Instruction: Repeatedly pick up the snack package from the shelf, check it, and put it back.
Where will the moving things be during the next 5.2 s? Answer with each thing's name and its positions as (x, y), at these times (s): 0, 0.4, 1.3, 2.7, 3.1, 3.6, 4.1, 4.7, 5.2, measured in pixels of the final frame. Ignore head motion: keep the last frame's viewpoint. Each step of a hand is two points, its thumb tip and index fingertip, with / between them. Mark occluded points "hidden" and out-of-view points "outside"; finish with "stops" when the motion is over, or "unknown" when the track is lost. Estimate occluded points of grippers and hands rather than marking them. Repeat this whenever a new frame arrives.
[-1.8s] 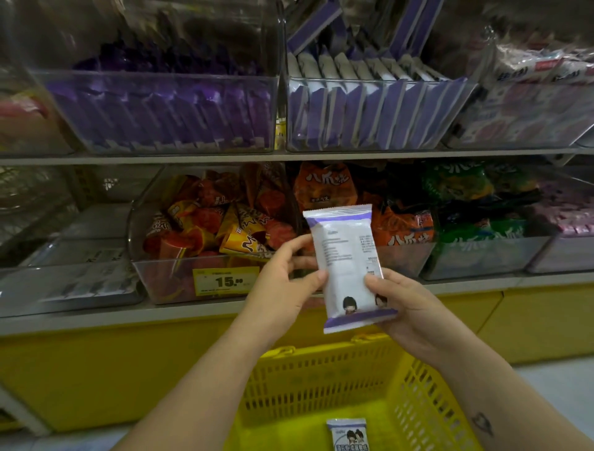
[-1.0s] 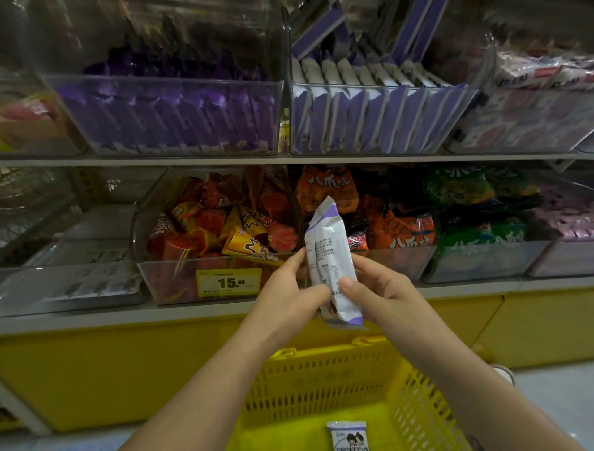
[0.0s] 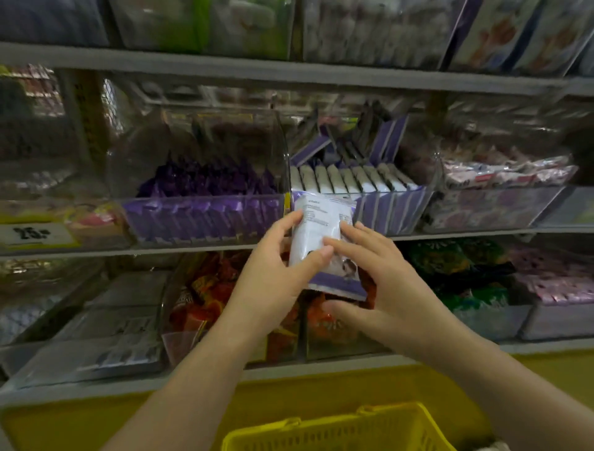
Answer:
white and purple seaweed roll packet: (325, 242) (400, 91) (395, 65) (310, 104) (316, 92) (329, 99) stops
white and purple seaweed roll packet: (380, 138) (380, 138) (380, 138) (380, 138) (380, 138) (380, 138) (380, 138) (373, 138) (366, 139)
left hand: (331, 250)/(306, 206) (370, 162)/(354, 133) (300, 131)/(299, 135) (303, 131)/(314, 116) (300, 133)/(315, 103) (307, 129)/(311, 121) (308, 128)/(315, 117) (307, 123)/(314, 116) (317, 128)/(312, 127)
right hand: (318, 305)/(316, 235) (375, 167)/(372, 137) (389, 122)/(408, 98) (317, 139)/(305, 118) (304, 125)/(303, 111) (345, 136)/(338, 140) (327, 162)/(340, 154) (339, 117)/(340, 122) (374, 103)/(373, 101)

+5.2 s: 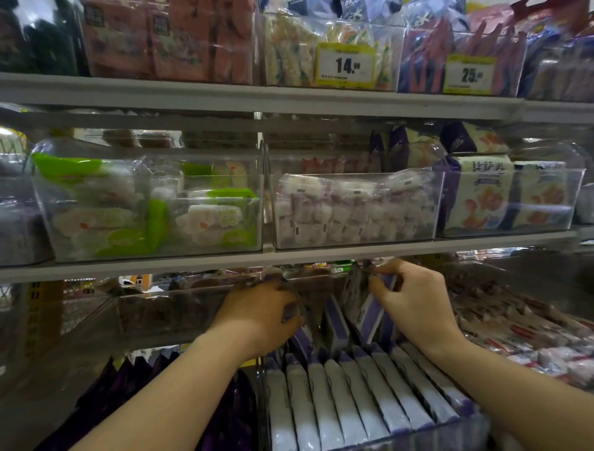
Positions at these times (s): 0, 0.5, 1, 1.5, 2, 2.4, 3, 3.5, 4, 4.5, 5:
white and purple seaweed roll packet: (368, 305) (453, 405) hidden hidden outside outside outside hidden outside outside outside
left hand: (305, 312)/(299, 307) (351, 353)/(348, 349) outside outside outside outside outside outside outside outside outside
right hand: (371, 279)/(369, 276) (461, 339)/(458, 336) outside outside outside outside outside outside outside unknown

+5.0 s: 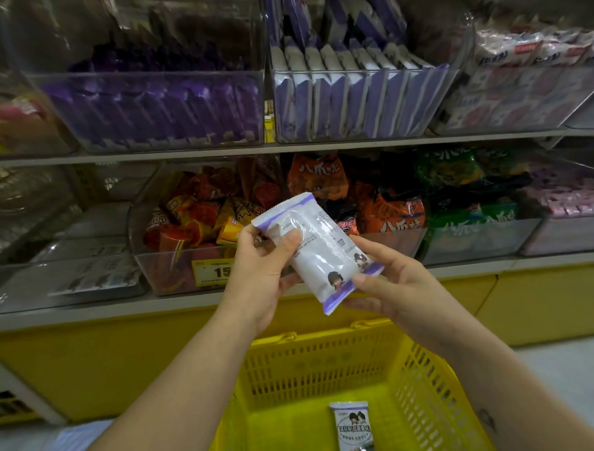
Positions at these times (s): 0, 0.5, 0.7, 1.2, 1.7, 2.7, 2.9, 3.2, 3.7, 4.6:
white and purple seaweed roll packet: (317, 252) (324, 250) (341, 246) (348, 221) (343, 227) (357, 227) (385, 186) (408, 85) outside outside
left hand: (298, 233)/(281, 220) (314, 230)/(292, 210) (319, 233)/(292, 207) (345, 241)/(330, 204) (345, 252)/(312, 197) (354, 209)/(339, 181) (369, 204)/(357, 147) (402, 117)/(400, 39) outside outside
right hand: (349, 279)/(341, 238) (354, 290)/(343, 240) (365, 245)/(345, 228) (359, 222)/(350, 207) (345, 221)/(332, 195) (348, 218)/(332, 199) (395, 172)/(379, 152) (425, 75)/(417, 56) outside outside

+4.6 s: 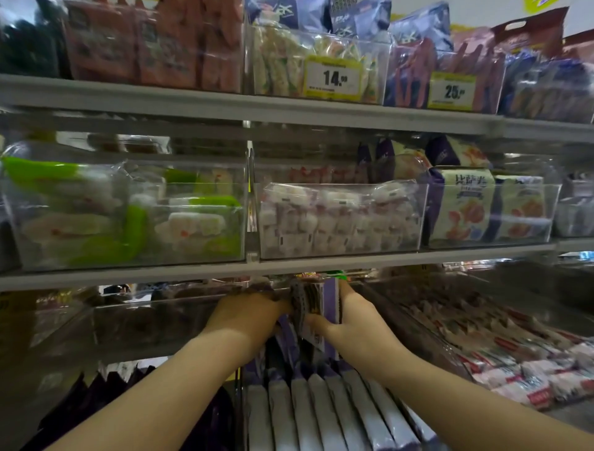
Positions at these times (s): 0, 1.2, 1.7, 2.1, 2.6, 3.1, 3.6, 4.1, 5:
white and purple seaweed roll packet: hidden hidden hidden hidden hidden hidden (350, 288) (392, 346) outside
left hand: (283, 321)/(294, 306) (283, 324)/(287, 307) (286, 331)/(288, 309) (332, 340)/(341, 318) (319, 337)/(320, 326) (317, 337)/(323, 330) (315, 336)/(315, 331) (334, 326)/(326, 339) outside
right hand: (305, 315)/(311, 290) (300, 355)/(294, 351) (330, 348)/(325, 338) (363, 314)/(342, 286) (333, 350)/(333, 347) (335, 353)/(347, 355) (330, 297)/(331, 295) (427, 322)/(430, 327) outside

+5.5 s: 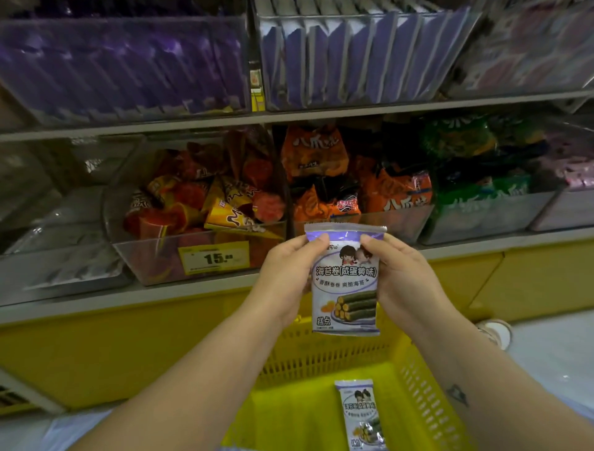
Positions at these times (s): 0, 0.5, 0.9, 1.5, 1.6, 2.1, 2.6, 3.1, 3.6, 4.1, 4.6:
white and purple seaweed roll packet: (345, 279) (348, 274) (346, 267) (364, 236) (369, 232) (355, 219) (350, 232) (329, 238) (304, 219) (301, 220) (333, 211)
left hand: (330, 237)/(342, 240) (321, 222)/(340, 235) (307, 211)/(332, 218) (344, 279)/(348, 220) (343, 280)/(348, 216) (357, 243)/(340, 194) (345, 253)/(347, 212) (282, 206)/(298, 199) (258, 208)/(265, 196) (255, 214)/(262, 203) (284, 218)/(290, 212)
right hand: (358, 240)/(343, 236) (381, 221)/(351, 232) (363, 244)/(337, 252) (384, 228)/(352, 230) (390, 224)/(356, 227) (369, 219)/(353, 213) (378, 207)/(378, 185) (344, 244)/(348, 181) (371, 229)/(355, 236) (347, 234)/(359, 220) (392, 200)/(414, 181)

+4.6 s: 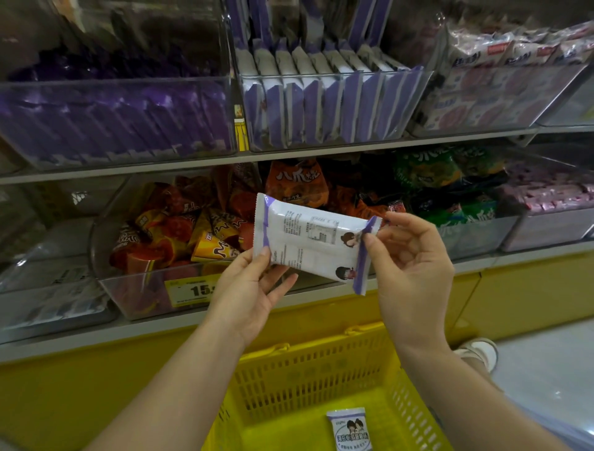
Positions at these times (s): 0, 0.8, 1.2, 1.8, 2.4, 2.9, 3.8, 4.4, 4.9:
white and purple seaweed roll packet: (314, 243) (295, 277) (300, 287) (323, 268) (328, 237) (332, 48) (311, 14) hidden hidden
left hand: (268, 249)/(274, 243) (255, 225)/(262, 233) (261, 232)/(265, 231) (321, 294)/(295, 232) (319, 254)/(315, 217) (349, 30)/outside outside (290, 48)/(289, 46) (312, 29)/(331, 26)
right hand: (366, 233)/(383, 216) (336, 260)/(321, 259) (314, 268)/(287, 281) (326, 254)/(310, 263) (349, 230)/(318, 233) (317, 122)/(319, 8) (320, 25)/(313, 1) (325, 46)/(316, 6) (356, 16)/outside

